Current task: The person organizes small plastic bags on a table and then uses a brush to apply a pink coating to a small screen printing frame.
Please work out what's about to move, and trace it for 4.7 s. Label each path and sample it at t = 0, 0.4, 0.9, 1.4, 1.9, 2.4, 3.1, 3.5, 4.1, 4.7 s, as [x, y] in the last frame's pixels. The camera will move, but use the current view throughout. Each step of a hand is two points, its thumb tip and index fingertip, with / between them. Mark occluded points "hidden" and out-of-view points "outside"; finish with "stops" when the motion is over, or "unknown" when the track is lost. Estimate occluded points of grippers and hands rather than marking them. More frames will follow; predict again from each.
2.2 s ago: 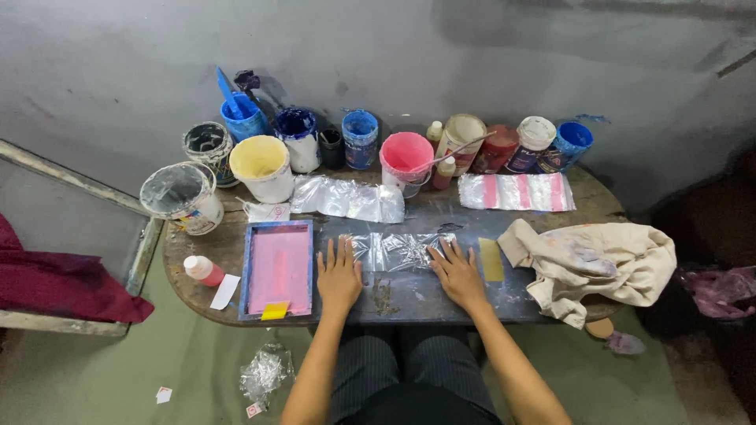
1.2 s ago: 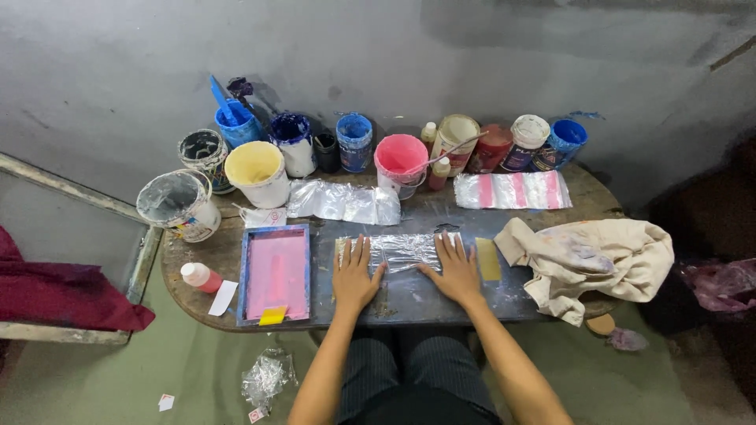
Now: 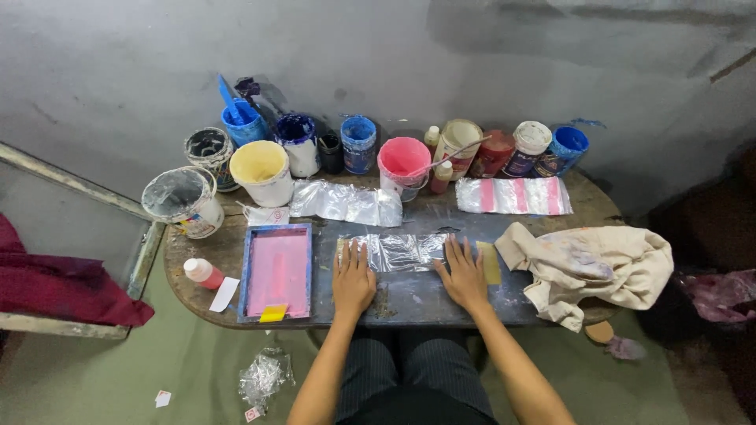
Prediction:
blue screen printing frame with pink mesh: [276, 273] [276, 273] [279, 274] [379, 252] [431, 248] [435, 248] stops
small yellow squeegee: [273, 313] [273, 313] [273, 313] [380, 292] [435, 284] [444, 281] stops
single strip of clear plastic bags: [402, 251] [379, 216] stops
left hand: [368, 270]/[366, 245] [349, 265]/[340, 241] [251, 280]/[245, 279] [348, 258]/[347, 255] [404, 251]/[402, 248] [408, 254]/[405, 241] [412, 257]/[404, 241] [413, 259]/[406, 243] [398, 211]/[380, 193] [379, 205]/[371, 190]
right hand: [434, 262]/[445, 240] [421, 251]/[429, 234] [303, 281]/[311, 270] [404, 268]/[410, 248] [455, 262]/[461, 249] [459, 258]/[464, 245] [465, 236]/[468, 235] [450, 148]/[457, 152] [453, 154]/[450, 162] [458, 153]/[454, 160]

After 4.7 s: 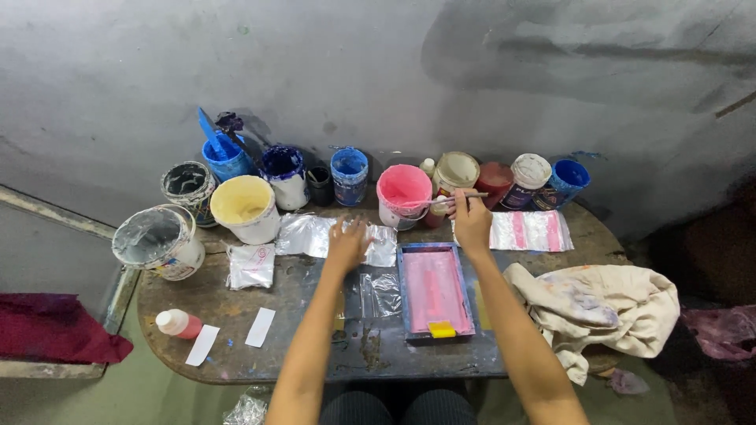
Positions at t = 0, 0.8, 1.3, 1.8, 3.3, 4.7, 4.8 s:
long thin brush with pink paint: [444, 199] [440, 203] [440, 204] [446, 203] [480, 208] [501, 297] [502, 297]
left hand: [373, 239]/[365, 222] [363, 262]/[368, 241] [358, 251]/[364, 241] [398, 270]/[395, 257] [411, 292]/[404, 269] stops
right hand: [457, 191]/[453, 197] [455, 194]/[448, 199] [454, 197]/[448, 202] [467, 195]/[458, 202] [530, 221]/[517, 222] [544, 307]/[541, 304] [543, 306]/[541, 302]

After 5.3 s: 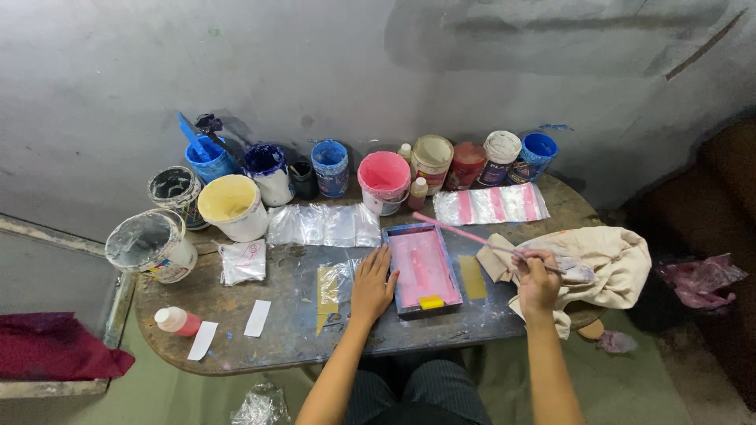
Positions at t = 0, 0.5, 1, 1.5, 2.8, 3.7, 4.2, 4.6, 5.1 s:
small yellow squeegee: [431, 302] [431, 302] [431, 302] [430, 300] [434, 282] stops
long thin brush with pink paint: [484, 241] [409, 179] stops
left hand: [398, 271]/[390, 250] [399, 272]/[391, 250] [398, 271]/[391, 250] [426, 317]/[395, 264] [417, 302]/[388, 263] [365, 233]/[366, 233] [405, 279]/[389, 254] [432, 314]/[395, 268] [429, 312]/[397, 271]
right hand: [527, 258]/[527, 255] [427, 175]/[424, 170] [410, 216]/[436, 204] [436, 316]/[433, 296] [440, 263]/[443, 260] [456, 274]/[462, 270] [453, 280]/[459, 275] [447, 280]/[443, 276] [435, 289]/[437, 280]

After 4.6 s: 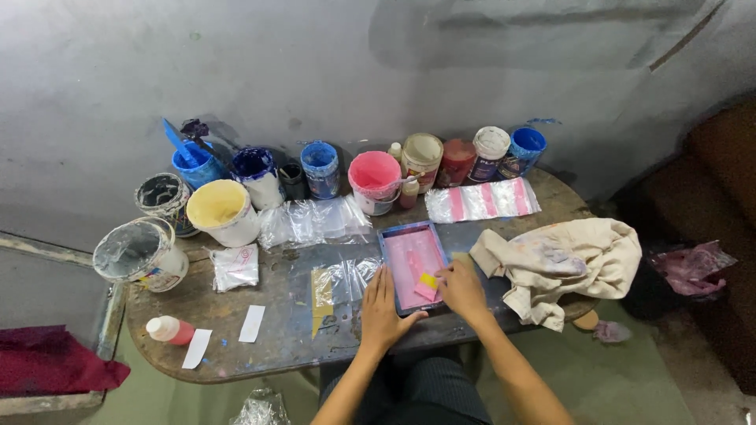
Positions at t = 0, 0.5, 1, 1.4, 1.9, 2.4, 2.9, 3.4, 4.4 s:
small yellow squeegee: [428, 283] [423, 285] [426, 265] [427, 277] [423, 260] [412, 246] [415, 269] [433, 277] [410, 244]
right hand: [441, 279]/[437, 275] [430, 289]/[431, 279] [432, 268]/[427, 262] [433, 286]/[429, 277] [424, 263]/[423, 261] [414, 248]/[412, 246] [422, 269]/[415, 270] [435, 280]/[433, 277] [408, 245]/[415, 245]

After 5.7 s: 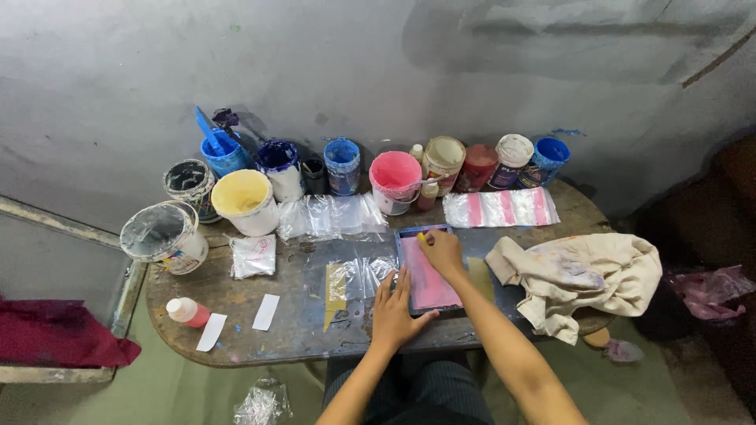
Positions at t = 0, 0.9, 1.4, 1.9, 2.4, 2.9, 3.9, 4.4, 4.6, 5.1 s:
small yellow squeegee: [422, 238] [429, 274] [432, 257] [430, 253] [435, 282] [438, 291] [432, 276] [433, 247] [428, 246] [434, 291]
right hand: [420, 241]/[423, 242] [433, 273]/[428, 276] [435, 259]/[431, 256] [435, 257]/[428, 253] [442, 287]/[434, 283] [441, 296]/[436, 293] [439, 285]/[430, 277] [436, 248]/[428, 250] [433, 249]/[424, 246] [439, 298]/[432, 293]

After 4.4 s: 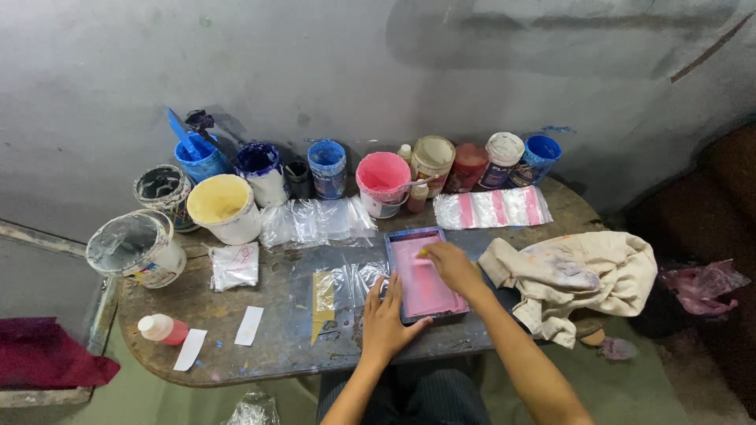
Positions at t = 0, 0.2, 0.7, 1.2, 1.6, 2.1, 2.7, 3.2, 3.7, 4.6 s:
small yellow squeegee: [423, 253] [418, 251] [425, 299] [427, 258] [433, 286] [425, 253] [422, 276] [420, 243] [424, 283] [424, 265]
right hand: [426, 254]/[418, 257] [423, 255]/[414, 252] [431, 306]/[424, 301] [437, 259]/[425, 260] [441, 286]/[430, 286] [427, 253]/[423, 248] [430, 275]/[417, 276] [423, 246]/[417, 242] [437, 285]/[420, 283] [439, 269]/[423, 267]

